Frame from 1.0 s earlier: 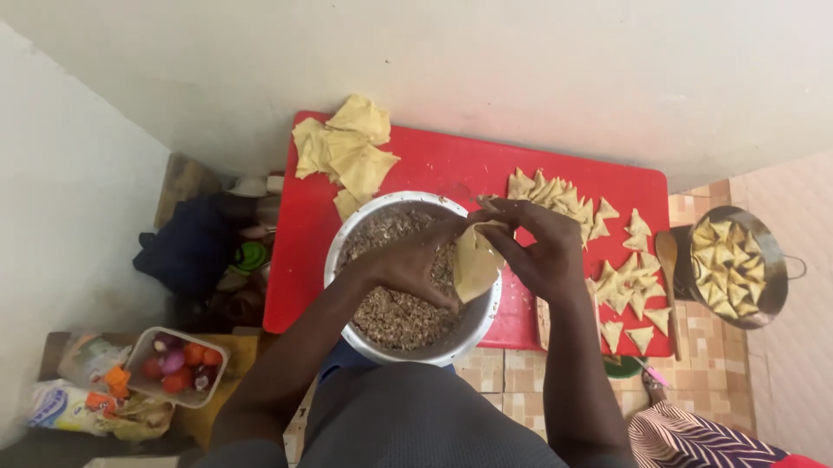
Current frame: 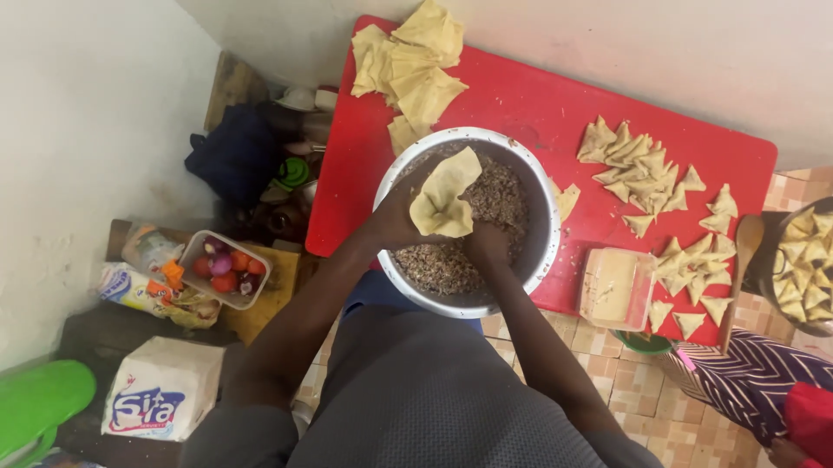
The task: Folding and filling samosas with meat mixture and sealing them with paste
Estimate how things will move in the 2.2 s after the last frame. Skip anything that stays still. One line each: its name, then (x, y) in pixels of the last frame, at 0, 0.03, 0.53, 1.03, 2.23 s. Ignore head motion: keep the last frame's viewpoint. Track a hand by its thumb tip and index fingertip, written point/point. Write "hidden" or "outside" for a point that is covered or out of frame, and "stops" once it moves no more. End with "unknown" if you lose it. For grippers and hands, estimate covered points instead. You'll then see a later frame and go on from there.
cone-shaped samosa wrapper: (444, 198) (442, 199) (435, 197) (474, 207) (487, 223)
metal spoon: hidden hidden (483, 247) (501, 220) hidden
left hand: (446, 248)/(442, 165) (447, 246)/(440, 163) (437, 237)/(435, 168) (474, 243)/(477, 180) (488, 257)/(494, 244)
right hand: (466, 236)/(471, 236) (468, 237)/(471, 236) (495, 255)/(491, 253) (515, 239)/(520, 236) (495, 259)/(496, 213)

